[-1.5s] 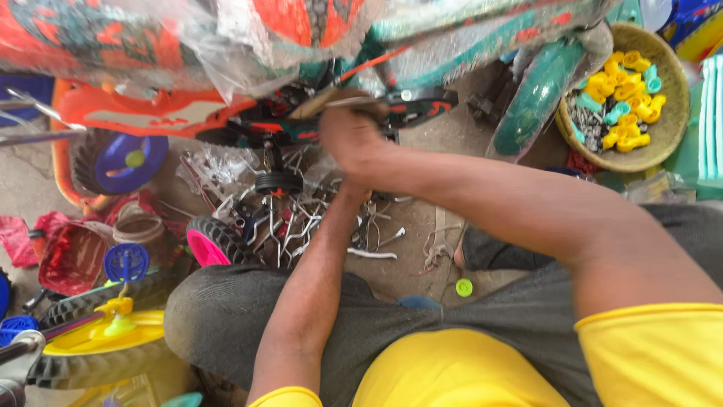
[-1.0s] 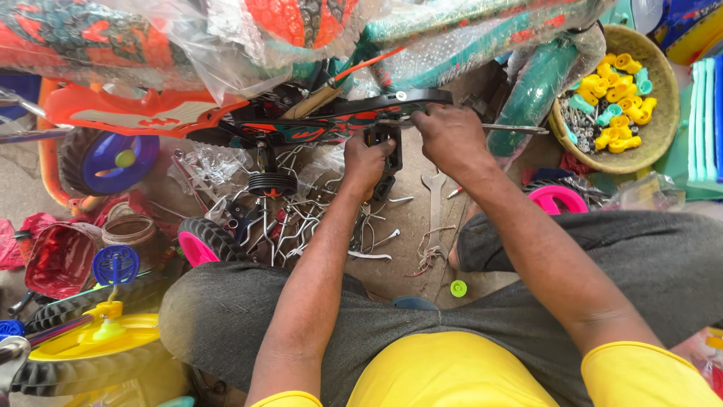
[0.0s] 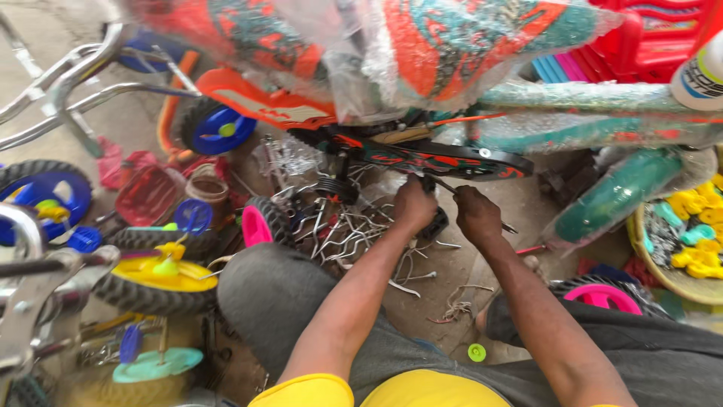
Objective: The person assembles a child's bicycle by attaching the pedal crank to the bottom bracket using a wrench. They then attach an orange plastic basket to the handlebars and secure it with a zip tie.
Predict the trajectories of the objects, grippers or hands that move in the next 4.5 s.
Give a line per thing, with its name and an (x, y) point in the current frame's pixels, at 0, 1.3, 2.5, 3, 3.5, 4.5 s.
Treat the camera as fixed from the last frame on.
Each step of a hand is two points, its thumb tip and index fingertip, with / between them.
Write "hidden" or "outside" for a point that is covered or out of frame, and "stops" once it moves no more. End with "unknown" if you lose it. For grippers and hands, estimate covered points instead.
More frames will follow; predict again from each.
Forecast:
long dark open-ended wrench: (469, 201) (479, 222) (494, 214) (468, 202) (471, 204) (456, 202)
left hand: (430, 190)/(417, 179) (429, 200)/(418, 189) (426, 202)/(416, 191) (426, 197)/(416, 191) (421, 199)/(412, 193) (433, 194)/(421, 188)
right hand: (458, 195)/(460, 190) (460, 217)/(470, 211) (455, 199)/(454, 201) (445, 198)/(451, 194) (443, 203)/(451, 201) (436, 194)/(447, 196)

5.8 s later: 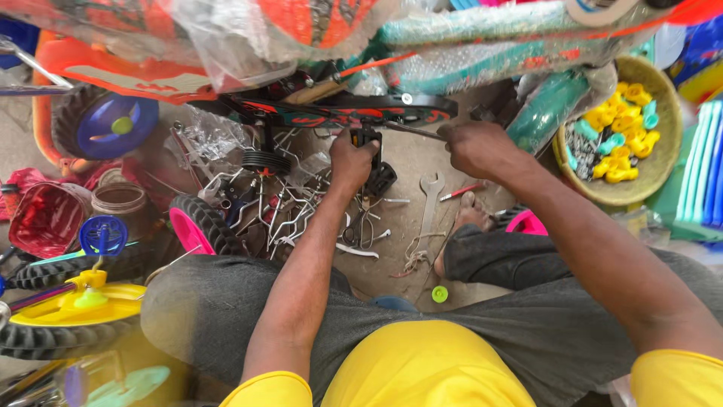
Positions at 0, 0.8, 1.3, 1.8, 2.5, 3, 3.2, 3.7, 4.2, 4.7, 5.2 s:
long dark open-ended wrench: (427, 135) (405, 122) (410, 132) (428, 115) (414, 139) (408, 134) (410, 138) (419, 154) (400, 179) (399, 180) (443, 187)
black bicycle pedal: (365, 140) (360, 144) (359, 134) (364, 143) (357, 138) (361, 131) (359, 137) (363, 155) (379, 169) stops
left hand: (376, 143)/(366, 134) (370, 149)/(356, 143) (375, 151)/(357, 140) (366, 143)/(356, 134) (366, 151)/(352, 141) (368, 143)/(357, 135) (365, 144)/(351, 133) (366, 152)/(350, 145) (349, 144)/(341, 139) (360, 168)/(342, 148) (348, 159)/(346, 142)
right hand: (452, 149)/(446, 140) (423, 131)/(431, 132) (453, 149)/(437, 129) (468, 130)/(454, 120) (440, 150)/(439, 142) (438, 151)/(430, 141) (438, 155)/(433, 144) (452, 176)/(445, 174) (415, 205)/(411, 199) (413, 217)/(408, 213) (344, 215)/(331, 199)

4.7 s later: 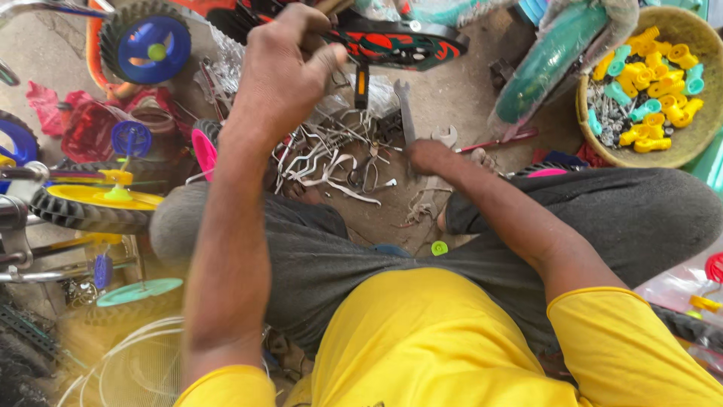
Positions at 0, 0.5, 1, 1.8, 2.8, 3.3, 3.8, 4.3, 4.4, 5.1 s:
teal and orange child's bicycle with basket: (373, 11) (373, 11) (373, 11) (373, 11) hidden hidden hidden outside outside outside
long dark open-ended wrench: (407, 124) (452, 136) (452, 136) (452, 136) (452, 136) (452, 136) (452, 136) hidden hidden hidden
small silver spanner: hidden hidden hidden hidden (545, 86) (558, 92) (570, 98) hidden hidden hidden
left hand: (335, 56)/(319, 33) (342, 73)/(343, 55) (341, 66)/(342, 54) (362, 43)/outside unknown
right hand: (415, 163)/(412, 159) (345, 151)/(335, 134) (384, 137)/(390, 134) (316, 119)/(321, 101) (541, 103)/(548, 91) (517, 87)/(524, 75) (572, 97)/(584, 83) (606, 119)/(608, 111) (586, 121)/(592, 112) (539, 144)/(546, 118)

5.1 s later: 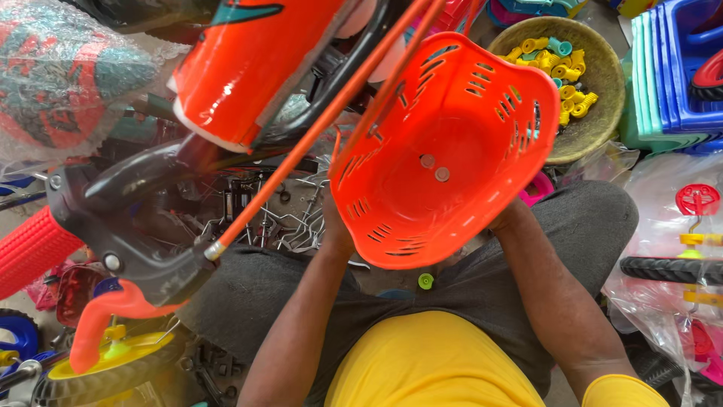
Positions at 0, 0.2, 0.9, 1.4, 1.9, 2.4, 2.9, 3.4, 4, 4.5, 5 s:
teal and orange child's bicycle with basket: (215, 141) (225, 143) (242, 125) (248, 129) (255, 131) (253, 130) (244, 143) (246, 132) (267, 119) (251, 126) (258, 132)
left hand: (362, 182)/(366, 166) (369, 188)/(368, 160) (389, 165)/(407, 149) (384, 184)/(402, 172) (380, 179)/(401, 171) (392, 184)/(412, 177) (402, 193)/(422, 187) (411, 197)/(431, 191) (414, 196)/(433, 190) (416, 197)/(435, 190) (407, 191)/(425, 183)
right hand: (443, 177)/(439, 152) (451, 160)/(450, 135) (473, 193)/(464, 172) (432, 227)/(431, 207) (421, 227)/(419, 208) (434, 180)/(434, 166) (442, 179)/(442, 166) (462, 192)/(462, 179) (466, 205)/(471, 188) (459, 208)/(472, 191) (447, 183)/(455, 160)

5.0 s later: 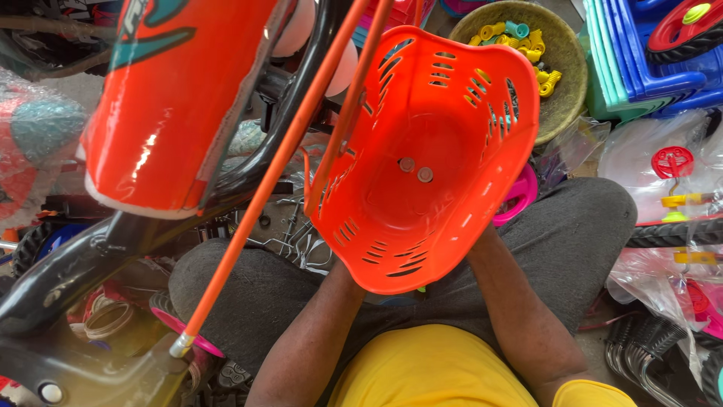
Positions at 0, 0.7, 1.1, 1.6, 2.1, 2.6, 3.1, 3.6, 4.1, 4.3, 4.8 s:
teal and orange child's bicycle with basket: (220, 164) (212, 169) (209, 164) (211, 165) (211, 157) (217, 154) (215, 159) (245, 129) (255, 136) (257, 137) (246, 138)
left hand: (385, 196)/(403, 184) (384, 193)/(401, 179) (379, 191)/(395, 176) (373, 192)/(389, 177) (368, 195)/(388, 180) (375, 190)/(392, 176) (375, 188)/(390, 177) (360, 185)/(374, 175) (353, 185)/(365, 176) (347, 184)/(358, 175) (353, 184)/(364, 176)
right hand: (423, 182)/(428, 157) (463, 190)/(465, 156) (448, 178)/(440, 147) (431, 209)/(433, 183) (396, 247)/(400, 226) (438, 222)/(436, 202) (449, 191)/(446, 181) (416, 215)/(432, 191) (430, 170)/(410, 157) (439, 144)/(409, 138) (453, 134)/(416, 126)

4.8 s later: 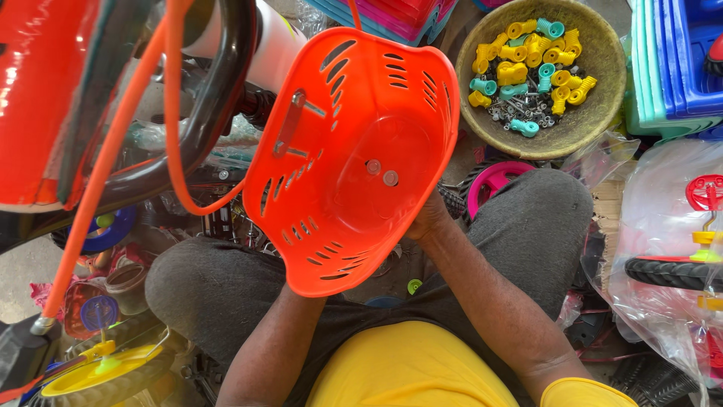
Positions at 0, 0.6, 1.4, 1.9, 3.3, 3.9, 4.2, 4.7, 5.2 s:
teal and orange child's bicycle with basket: (203, 153) (191, 172) (186, 165) (180, 167) (189, 157) (192, 159) (193, 160) (184, 161) (179, 154)
left hand: (322, 199)/(335, 191) (338, 193)/(351, 187) (357, 177)/(368, 174) (368, 188)/(380, 186) (380, 191)/(391, 195) (379, 190)/(389, 195) (374, 188)/(384, 194) (338, 183)/(349, 189) (220, 175)/(240, 174)
right hand: (408, 160)/(375, 148) (406, 167)/(378, 155) (427, 157)/(395, 143) (422, 144)/(395, 129) (434, 149)/(413, 133) (423, 156)/(403, 140) (408, 156)/(389, 142) (433, 170)/(415, 155) (414, 217)/(423, 191)

